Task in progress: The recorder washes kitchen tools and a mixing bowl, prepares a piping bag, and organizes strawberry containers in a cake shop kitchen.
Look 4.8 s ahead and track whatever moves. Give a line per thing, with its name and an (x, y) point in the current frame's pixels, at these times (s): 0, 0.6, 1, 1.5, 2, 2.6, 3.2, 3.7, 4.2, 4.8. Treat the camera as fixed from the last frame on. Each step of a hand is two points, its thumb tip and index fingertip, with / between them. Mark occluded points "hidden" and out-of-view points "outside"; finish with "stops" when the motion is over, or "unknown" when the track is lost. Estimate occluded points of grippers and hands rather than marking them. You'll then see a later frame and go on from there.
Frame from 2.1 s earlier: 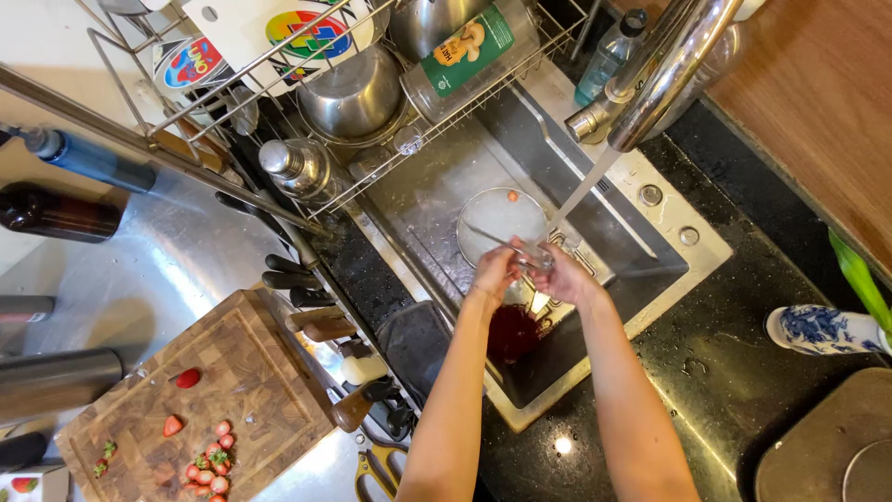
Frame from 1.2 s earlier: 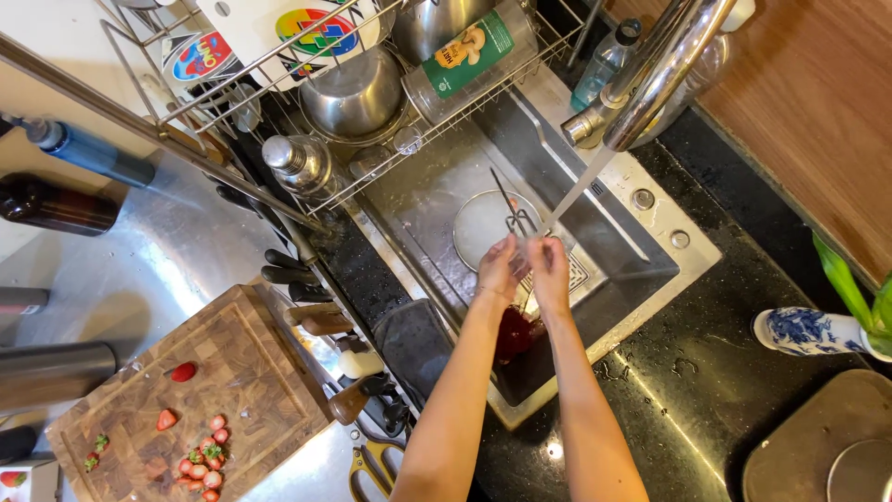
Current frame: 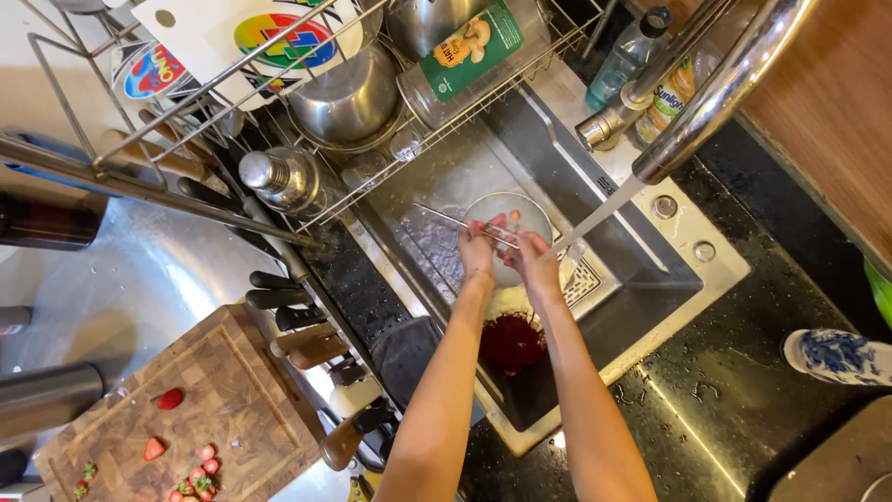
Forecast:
metal mixer beater: (488, 233) (586, 291) (631, 296) (780, 326) hidden hidden hidden hidden hidden hidden
small steel mixing bowl: (507, 226) (500, 237) (508, 236) (518, 236) (613, 271) (590, 258) (589, 277) (573, 258) (565, 251) (546, 216)
left hand: (470, 220)/(481, 224) (507, 262)/(513, 270) (511, 266)/(510, 260) (488, 251)/(462, 234) (575, 252)/(549, 238) (549, 257)/(514, 263) (582, 268)/(534, 251) (547, 252)/(508, 252) (535, 265)/(535, 272) (533, 260)/(528, 238)
right hand: (519, 237)/(513, 238) (604, 332)/(625, 314) (638, 329)/(657, 301) (806, 383)/(883, 324) unknown

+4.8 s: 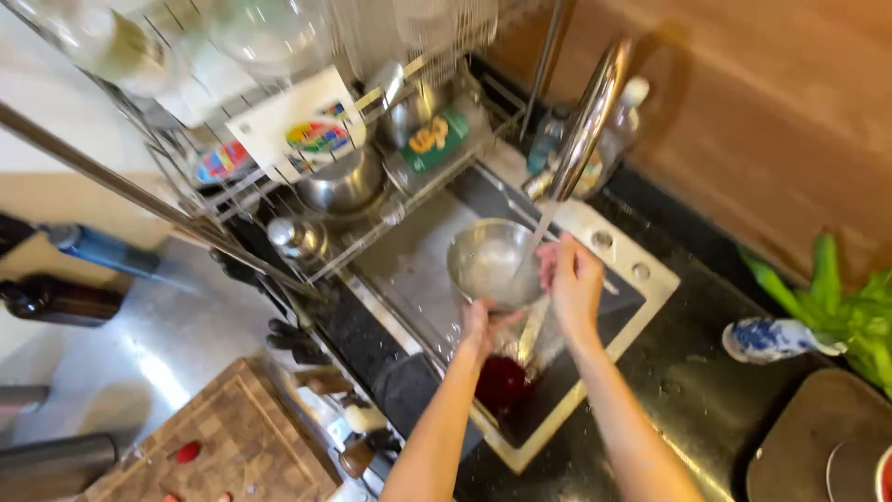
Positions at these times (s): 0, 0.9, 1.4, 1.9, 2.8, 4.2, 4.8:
small steel mixing bowl: (496, 265) (506, 282) (516, 297) (514, 321) (488, 282) (497, 298) (498, 295)
red mesh scrubber: (502, 382) (497, 263) (491, 266) (487, 272) (517, 287) (479, 312) (511, 289)
left hand: (491, 301)/(486, 285) (486, 315)/(462, 291) (489, 330)/(480, 307) (488, 328)/(487, 305) (477, 314)/(446, 299) (488, 322)/(462, 309) (512, 337)/(463, 297)
right hand: (565, 237)/(540, 258) (497, 264)/(505, 255) (490, 281)/(497, 257) (489, 275)/(479, 264) (524, 270)/(525, 284) (478, 316)/(478, 309) (489, 284)/(505, 288)

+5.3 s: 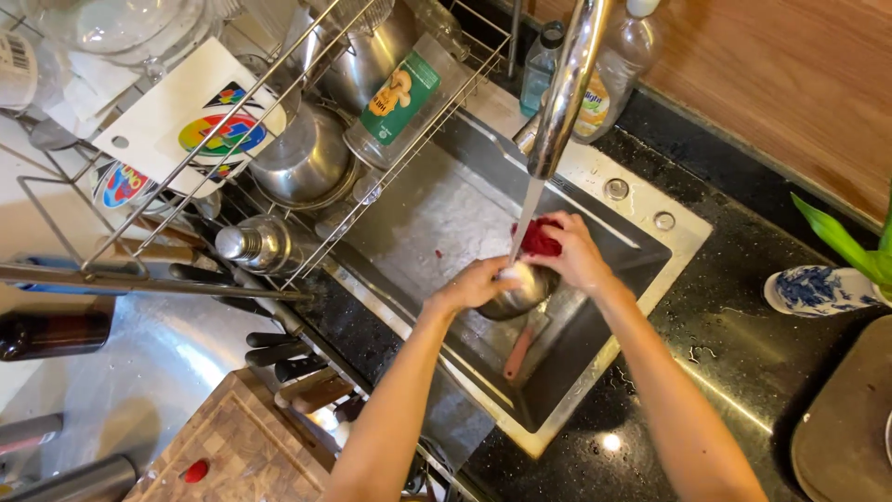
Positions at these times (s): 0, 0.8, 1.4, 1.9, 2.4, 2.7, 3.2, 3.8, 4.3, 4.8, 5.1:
small steel mixing bowl: (516, 286) (491, 275) (494, 261) (292, 144) (283, 138) (285, 151) stops
red mesh scrubber: (537, 238) (536, 268) (531, 290) (526, 307) (462, 323) (462, 323) (462, 323) (477, 337) (498, 271) (506, 221) (492, 277)
pink-handled icing spatula: (523, 346) (523, 346) (523, 346) (523, 346) (514, 317) (517, 307) (513, 319) (475, 263) (493, 275) (482, 339) (469, 283)
left hand: (517, 297)/(518, 276) (457, 250)/(478, 255) (457, 240)/(475, 256) (232, 171)/(244, 152) (239, 155)/(232, 171) (427, 208)/(424, 197) (501, 267)/(503, 272) (483, 250)/(483, 250) (497, 271)/(507, 288) (489, 337)/(496, 363) (477, 289)/(476, 298)
right hand: (525, 274)/(530, 241) (537, 263)/(519, 265) (537, 246)/(519, 249) (530, 291)/(529, 293) (511, 322)/(516, 325) (516, 307)/(520, 312) (514, 282)/(517, 290) (498, 283)/(492, 283) (520, 245)/(496, 264) (504, 209)/(507, 215) (504, 254)/(477, 266)

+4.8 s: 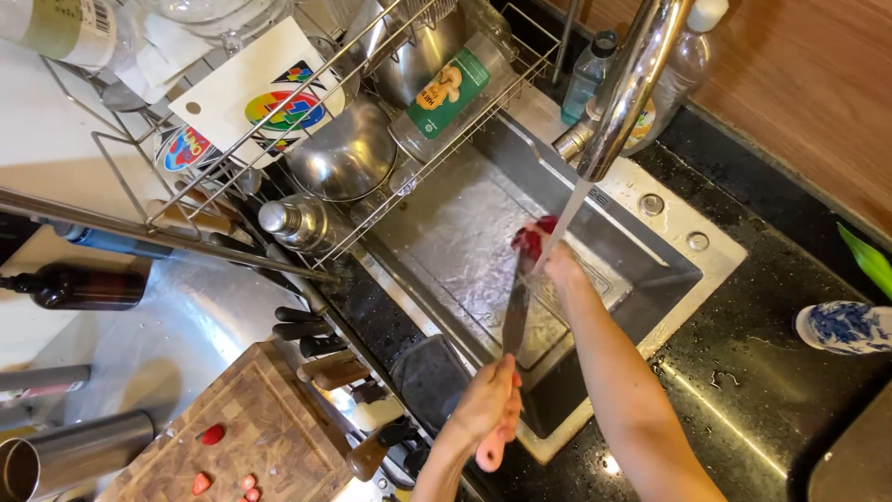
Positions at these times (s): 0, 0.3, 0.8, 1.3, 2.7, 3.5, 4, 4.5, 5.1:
red mesh scrubber: (535, 237) (520, 293) (517, 253) (656, 157) (704, 147) stops
pink-handled icing spatula: (509, 356) (499, 296) (511, 331) (524, 267) (583, 297) (285, 255) (310, 240) stops
left hand: (509, 352)/(514, 379) (500, 302)/(497, 311) (517, 352)/(510, 352) (539, 268)/(539, 266) (540, 243)/(519, 232) outside outside outside outside
right hand: (532, 224)/(534, 230) (530, 270)/(501, 279) (507, 236)/(501, 247) (640, 171)/(670, 173) (596, 296)/(600, 278) (248, 272)/(237, 249) (284, 334)/(279, 322) outside/(350, 491) outside

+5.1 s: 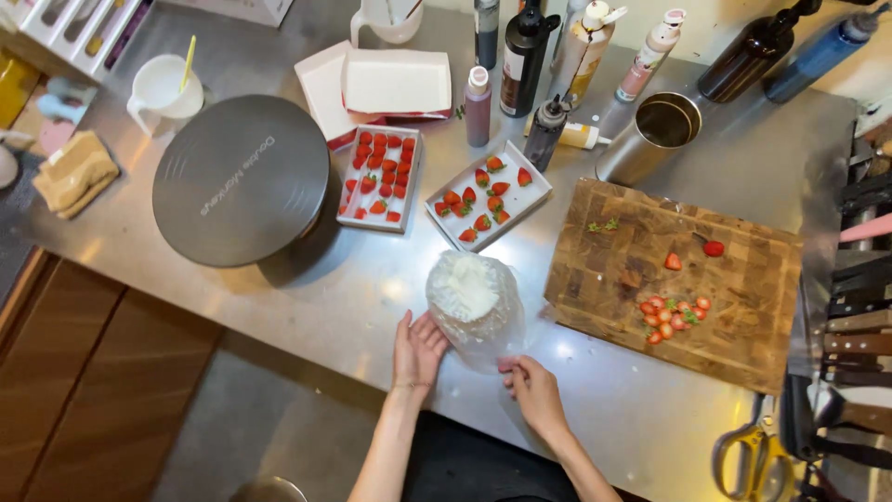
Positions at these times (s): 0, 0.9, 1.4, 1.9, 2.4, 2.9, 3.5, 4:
piping bag of cream: (474, 304) (443, 280) (405, 267) outside outside outside outside outside
left hand: (409, 317)/(433, 309) (424, 306)/(430, 275) (396, 249)/(424, 225) outside outside outside outside outside
right hand: (515, 367)/(503, 363) (405, 335)/(462, 304) (476, 384)/(545, 402) outside outside outside outside outside

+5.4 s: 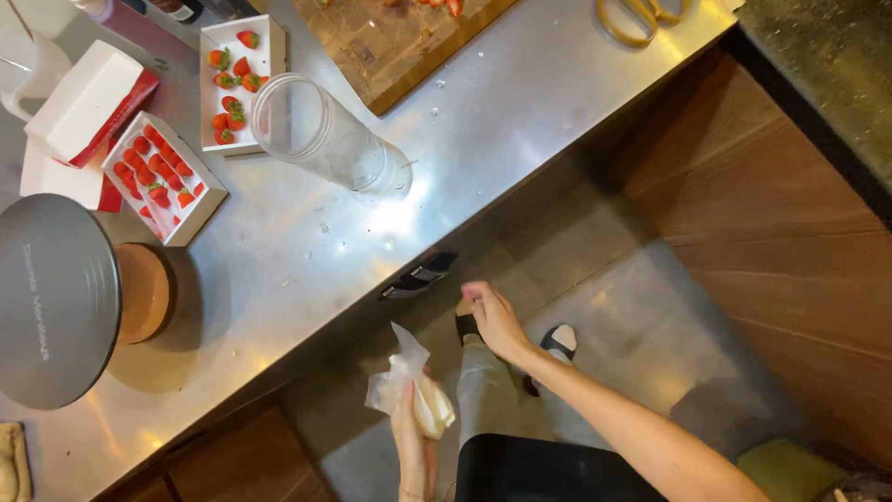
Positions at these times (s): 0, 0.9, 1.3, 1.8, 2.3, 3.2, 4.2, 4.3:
piping bag of cream: (415, 393) (481, 202) hidden hidden hidden hidden hidden hidden
tall clear plastic cup: (332, 137) (332, 137) (332, 137) (332, 137) (372, 90) outside outside outside
under-counter fridge door: (537, 195) (665, 246) (681, 197) (566, 214) hidden hidden hidden hidden
left hand: (403, 384)/(417, 369) (497, 194)/(500, 170) (482, 206)/(480, 192) (439, 292)/(429, 279) (392, 104)/(286, 36) outside outside outside
right hand: (475, 302)/(469, 288) (656, 259)/(701, 248) (671, 255)/(716, 241) (526, 252)/(574, 231) (532, 144)/(552, 111) outside outside outside

